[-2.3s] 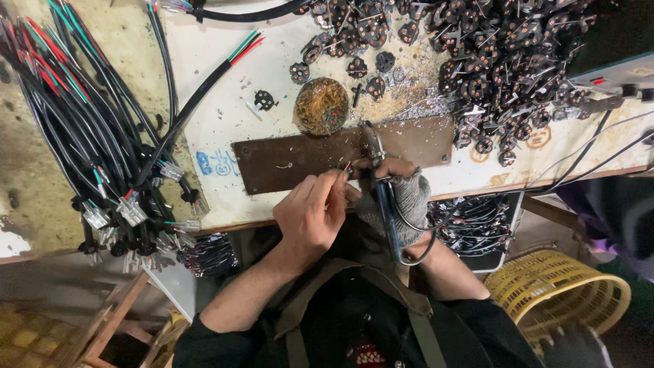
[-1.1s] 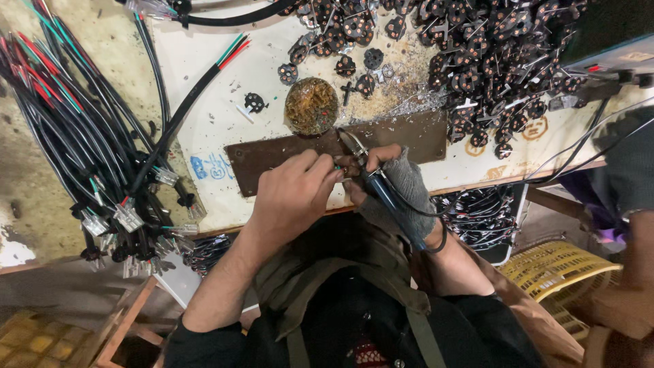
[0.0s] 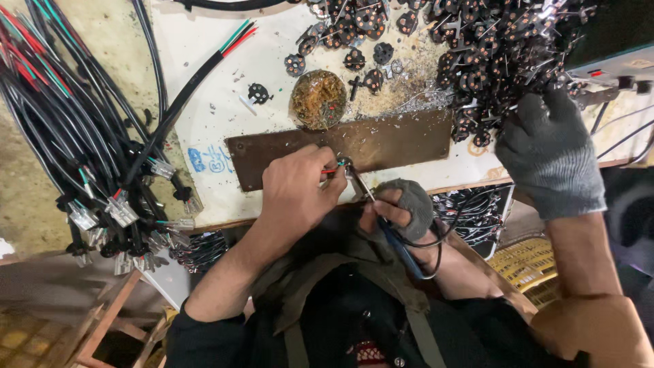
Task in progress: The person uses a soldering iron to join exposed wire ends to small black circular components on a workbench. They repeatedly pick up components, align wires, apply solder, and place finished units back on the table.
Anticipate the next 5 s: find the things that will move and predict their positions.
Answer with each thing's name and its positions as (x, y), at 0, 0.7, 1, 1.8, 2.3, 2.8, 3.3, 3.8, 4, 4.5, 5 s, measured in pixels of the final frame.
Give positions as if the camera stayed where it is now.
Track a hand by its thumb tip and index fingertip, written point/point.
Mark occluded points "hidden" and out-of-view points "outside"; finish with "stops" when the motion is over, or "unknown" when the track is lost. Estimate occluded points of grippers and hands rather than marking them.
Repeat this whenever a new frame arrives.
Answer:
blue-handled soldering iron: (386, 225) (399, 219) (403, 222) (403, 215) (443, 155) (446, 147) (414, 168) (382, 198) (429, 149) (396, 183) (388, 185)
small black round component: hidden hidden hidden hidden hidden (389, 133) (390, 136) (392, 138) (383, 140) (366, 166) (357, 167)
left hand: (345, 172)/(330, 174) (343, 173)/(327, 174) (344, 175)/(328, 175) (342, 171)/(325, 171) (343, 170)/(329, 171) (344, 170)/(329, 172) (346, 171)/(332, 169) (343, 171)/(328, 168) (343, 170)/(327, 173) (341, 173)/(325, 173) (336, 172)/(326, 156)
right hand: (379, 208)/(381, 208) (383, 197)/(392, 198) (379, 201)/(374, 212) (380, 192)/(391, 193) (421, 125)/(439, 119) (397, 139)/(439, 112) (408, 147)/(408, 131) (375, 182)/(379, 156) (376, 146)/(417, 111) (355, 170)/(389, 150) (353, 170)/(381, 149)

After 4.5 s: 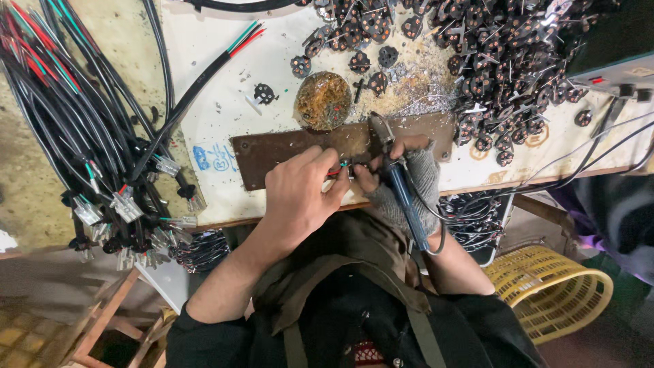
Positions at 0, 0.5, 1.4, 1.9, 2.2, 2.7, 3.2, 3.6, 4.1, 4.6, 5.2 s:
blue-handled soldering iron: (400, 184) (391, 186) (402, 185) (415, 190) (414, 183) (408, 191) (407, 188) (408, 189) (390, 194) (390, 194) (408, 219)
black cable with red and green wires: (186, 102) (186, 102) (161, 98) (340, 201) (346, 179) (343, 174) (330, 174) (338, 184) (292, 145) (292, 144) (336, 173)
small black round component: (370, 167) (361, 167) (358, 162) (355, 159) (355, 159) (355, 159) (355, 159) (355, 159) (355, 161) (353, 165) (350, 165)
left hand: (345, 173)/(329, 172) (341, 172)/(331, 156) (141, 147)/(130, 152) (344, 230)/(333, 211) (345, 188)/(343, 193) (341, 178)/(338, 167) (341, 171)/(334, 171) (351, 183)/(343, 178) (313, 134)/(301, 133) (311, 134)/(299, 137) (351, 172)/(338, 170)
right hand: (358, 170)/(393, 150) (356, 170)/(385, 149) (355, 174)/(390, 157) (379, 179)/(414, 162) (374, 172)/(412, 155) (361, 172)/(393, 166) (362, 170)/(403, 158) (363, 173)/(402, 156) (356, 174)/(386, 162) (354, 180)/(384, 166) (388, 200)/(399, 193)

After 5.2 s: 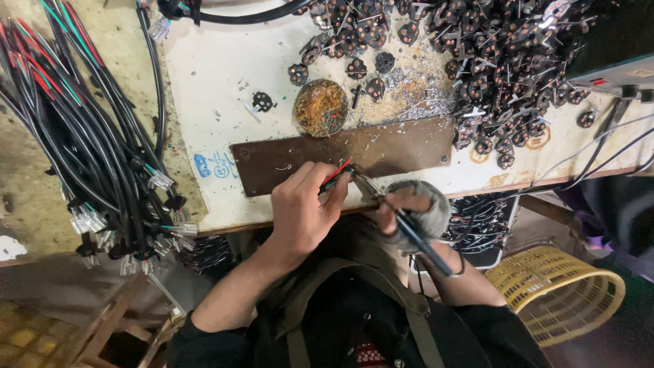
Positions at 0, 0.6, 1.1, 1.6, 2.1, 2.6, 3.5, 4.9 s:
blue-handled soldering iron: (405, 223) (386, 227) (390, 227) (407, 223) (403, 223) (394, 229) (392, 219) (407, 179)
black cable with red and green wires: (331, 179) (328, 175) (325, 179) (328, 177) (329, 177) (329, 177) (330, 175) (333, 195)
left hand: (345, 178)/(333, 176) (342, 178)/(329, 178) (343, 180)/(328, 177) (344, 180)/(328, 177) (344, 179)/(331, 176) (344, 177)/(331, 176) (344, 175)/(331, 176) (347, 186)/(347, 181)
right hand: (384, 205)/(394, 198) (382, 201)/(386, 202) (387, 189)/(386, 199) (382, 200)/(387, 202) (383, 206)/(392, 203) (379, 211)/(385, 209) (368, 209)/(385, 202) (356, 172)/(394, 155)

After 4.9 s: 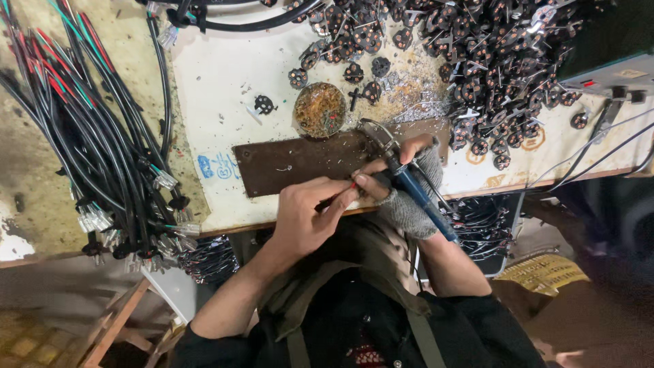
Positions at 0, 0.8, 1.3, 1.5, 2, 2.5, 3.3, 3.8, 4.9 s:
blue-handled soldering iron: (408, 183) (402, 193) (381, 201) (379, 201) (375, 205) (378, 195) (381, 232) (382, 231) (394, 231)
black cable with red and green wires: (335, 197) (286, 154) (337, 180) (324, 199) (334, 194) (340, 183) (333, 184) stops
small black round component: (360, 184) (308, 161) (349, 179) (351, 180) (352, 184) (348, 180) (341, 175) stops
left hand: (349, 188)/(349, 183) (310, 143)/(302, 152) (341, 182)/(340, 180) (341, 185)/(341, 183) (351, 195)/(352, 196) (340, 187)/(333, 188) (339, 183)/(328, 186) stops
right hand: (358, 176)/(395, 159) (356, 179)/(394, 165) (350, 196)/(375, 176) (351, 197)/(376, 179) (348, 204)/(367, 185) (354, 189)/(371, 177) (367, 212)/(375, 207) (368, 211)/(376, 207) (381, 209)/(381, 209)

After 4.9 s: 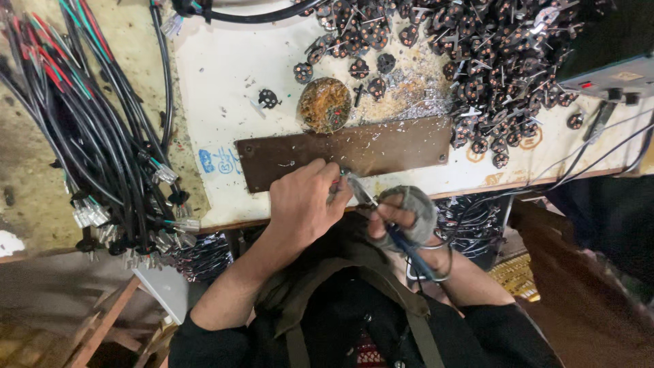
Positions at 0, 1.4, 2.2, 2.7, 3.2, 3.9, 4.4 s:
blue-handled soldering iron: (394, 231) (442, 150) (436, 176) (422, 196) (409, 195) (409, 192) (441, 173)
small black round component: hidden hidden (381, 159) (385, 156) hidden hidden (399, 162)
right hand: (382, 210)/(382, 209) (429, 110)/(463, 117) (418, 157)/(433, 146) (395, 176)/(418, 167) (405, 175)/(387, 153) (408, 165)/(398, 148) (395, 164)/(434, 137)

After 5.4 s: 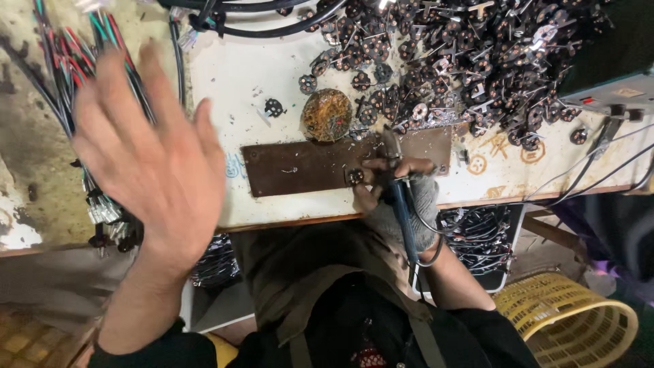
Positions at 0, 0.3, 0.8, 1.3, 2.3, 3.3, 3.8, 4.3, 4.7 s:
blue-handled soldering iron: (401, 199) (412, 194) (407, 199) (406, 197) (399, 200) (404, 227) (401, 227) (395, 233) (380, 234)
black cable with red and green wires: hidden hidden (346, 210) (328, 191) (294, 161) (327, 183) stops
left hand: (192, 116)/(147, 95) (106, 146)/(103, 147) (344, 224)/(334, 214) (347, 181)/(341, 177) (313, 149)/(302, 151) (343, 180)/(332, 182) stops
right hand: (357, 187)/(392, 170) (375, 177)/(407, 160) (371, 189)/(403, 169) (365, 177)/(398, 167) (360, 186)/(391, 171) (398, 227)/(385, 206) (376, 201)/(380, 203) (375, 208)/(384, 215) (369, 213)/(376, 212)

